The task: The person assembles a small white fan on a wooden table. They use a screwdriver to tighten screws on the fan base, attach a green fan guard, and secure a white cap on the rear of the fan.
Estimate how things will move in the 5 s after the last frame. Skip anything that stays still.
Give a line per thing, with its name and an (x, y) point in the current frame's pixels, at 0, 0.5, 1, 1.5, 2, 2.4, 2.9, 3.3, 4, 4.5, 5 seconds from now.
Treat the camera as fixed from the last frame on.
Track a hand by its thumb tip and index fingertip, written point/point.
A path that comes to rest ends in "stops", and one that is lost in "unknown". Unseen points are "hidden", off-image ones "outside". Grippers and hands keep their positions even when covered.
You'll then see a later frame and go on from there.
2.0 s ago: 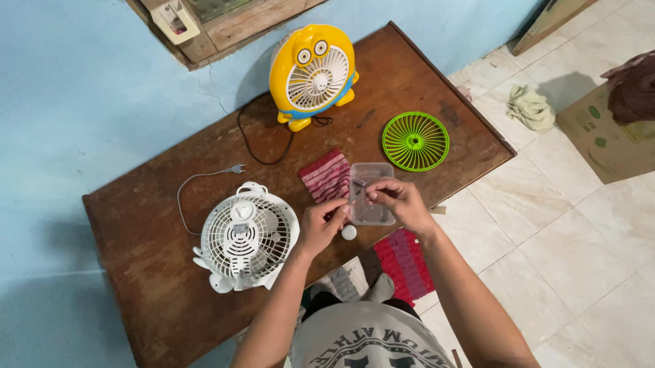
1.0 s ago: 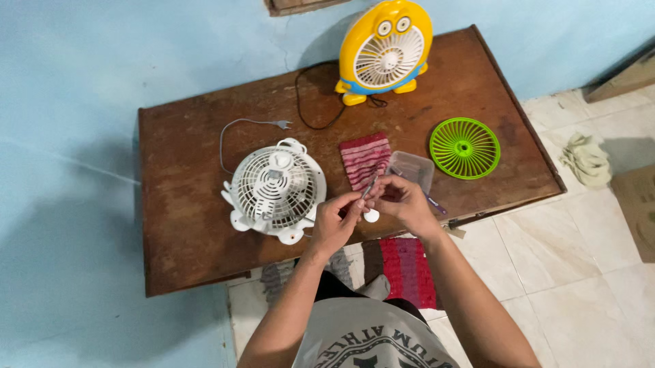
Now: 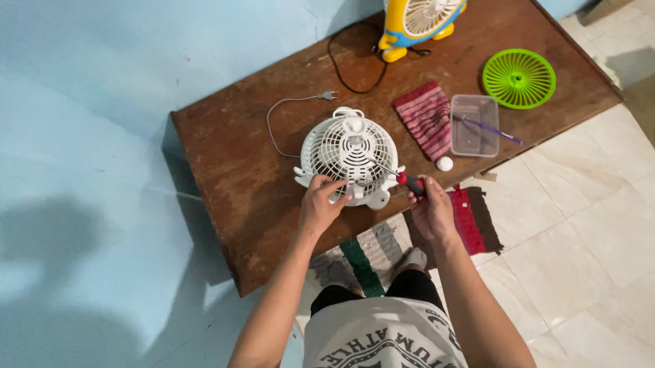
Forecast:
small white fan: (350, 160) (357, 152) (361, 153) (363, 152) (362, 152) (361, 151) (357, 151) stops
red and black screwdriver: (408, 181) (444, 181) (418, 177) (402, 188) (399, 188) (399, 188) (398, 188) (404, 190) (403, 198) stops
left hand: (350, 197)/(344, 181) (378, 186)/(381, 170) (349, 202)/(355, 202) (354, 200)/(357, 204) (354, 201)/(358, 205) (355, 202)/(359, 205) (364, 201)/(365, 191) (361, 198)/(363, 189) (354, 203)/(354, 197) (352, 208)/(353, 202) (350, 211)/(354, 210)
right hand: (431, 180)/(418, 179) (472, 173)/(462, 175) (425, 161)/(436, 164) (400, 179)/(414, 177) (395, 180)/(410, 180) (395, 181)/(409, 182) (396, 180)/(411, 179) (412, 178)/(422, 184) (414, 189)/(424, 190) (409, 196)/(425, 185) (394, 197)/(416, 190)

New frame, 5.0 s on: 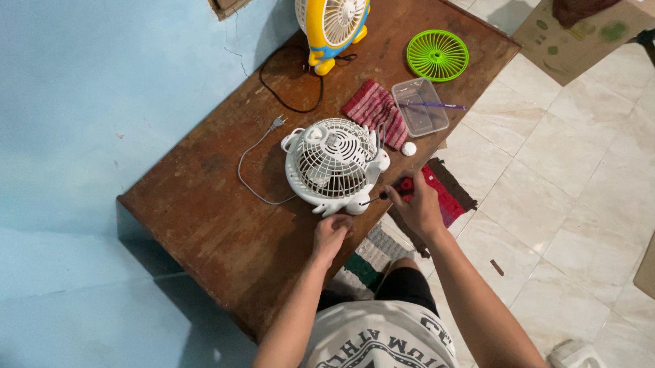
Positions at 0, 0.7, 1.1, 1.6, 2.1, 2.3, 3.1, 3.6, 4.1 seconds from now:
red and black screwdriver: (394, 191) (375, 189) (365, 193) (365, 199) (365, 205) (364, 212) (364, 200) (364, 196) (365, 193)
left hand: (349, 222)/(352, 220) (348, 212)/(352, 213) (353, 210)/(353, 208) (364, 208)/(357, 195) (363, 208)/(358, 189) (368, 209)/(362, 191) (377, 205)/(366, 188) (369, 195)/(369, 190) (373, 193)/(368, 188)
right hand: (387, 190)/(404, 176) (365, 198)/(371, 180) (361, 205)/(363, 190) (370, 210)/(362, 196) (367, 214)/(364, 195) (368, 217)/(359, 208) (366, 208)/(362, 194) (360, 206)/(356, 192) (359, 204)/(359, 193)

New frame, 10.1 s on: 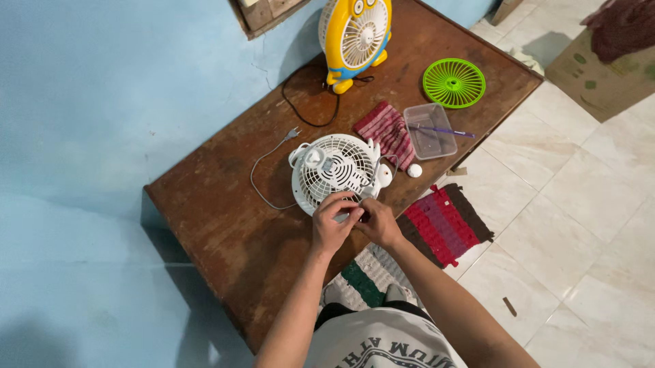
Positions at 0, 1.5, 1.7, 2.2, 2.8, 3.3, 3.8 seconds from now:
left hand: (359, 210)/(354, 204) (366, 209)/(361, 203) (364, 211)/(361, 205) (365, 211)/(361, 203) (366, 215)/(363, 209) stops

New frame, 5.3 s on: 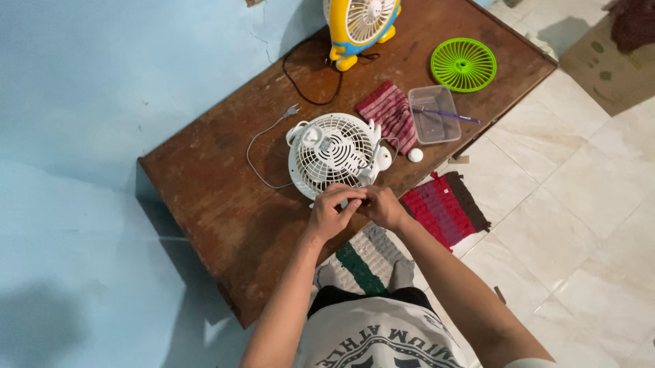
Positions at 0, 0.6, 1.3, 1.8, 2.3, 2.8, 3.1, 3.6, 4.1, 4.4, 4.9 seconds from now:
red and black screwdriver: (364, 199) (363, 191) (360, 187) (346, 183) stops
left hand: (361, 199)/(363, 194) (359, 194)/(358, 187) (360, 189)/(354, 181) (348, 183)/(341, 179) (346, 186)/(338, 180) (346, 186)/(338, 180) (346, 183)/(336, 180) (350, 181)/(340, 175) (346, 185)/(339, 182) (348, 186)/(341, 181) (355, 186)/(344, 180)
right hand: (354, 208)/(354, 194) (354, 202)/(349, 188) (357, 198)/(357, 188) (351, 195)/(342, 187) (340, 195)/(333, 183) (347, 193)/(334, 187) (347, 193)/(335, 185) (350, 191)/(337, 186) (350, 192)/(338, 188) (350, 193)/(338, 185) (347, 195)/(335, 183)

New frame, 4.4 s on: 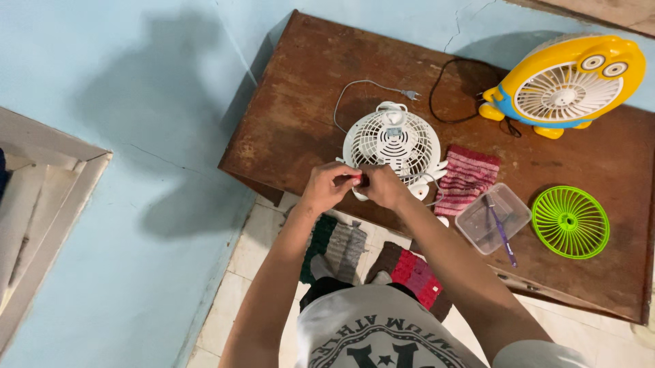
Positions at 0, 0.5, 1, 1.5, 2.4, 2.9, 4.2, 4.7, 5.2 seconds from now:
small white fan: (392, 151) (392, 151) (392, 151) (394, 165) (398, 166) (406, 171) stops
red and black screwdriver: (358, 179) (358, 177) (365, 188) (384, 190) (479, 259) (530, 265) (572, 256) (624, 286) (614, 288)
clear plastic container: (493, 218) (493, 218) (493, 218) (493, 218) (493, 218) (528, 226) (535, 230) (563, 248) (563, 248)
left hand: (358, 180)/(358, 171) (361, 185)/(360, 173) (360, 188)/(363, 180) (352, 188)/(356, 178) (400, 215)/(394, 202) (483, 246)/(488, 240) (524, 242)/(522, 236) (517, 247)/(517, 239) (528, 267)/(528, 264)
right hand: (358, 190)/(358, 176) (354, 188)/(358, 172) (357, 196)/(364, 184) (369, 198)/(383, 189) (476, 263)/(480, 252) (527, 272)/(530, 255) (561, 256)/(568, 259) (644, 290)/(622, 280) (613, 286)/(609, 278)

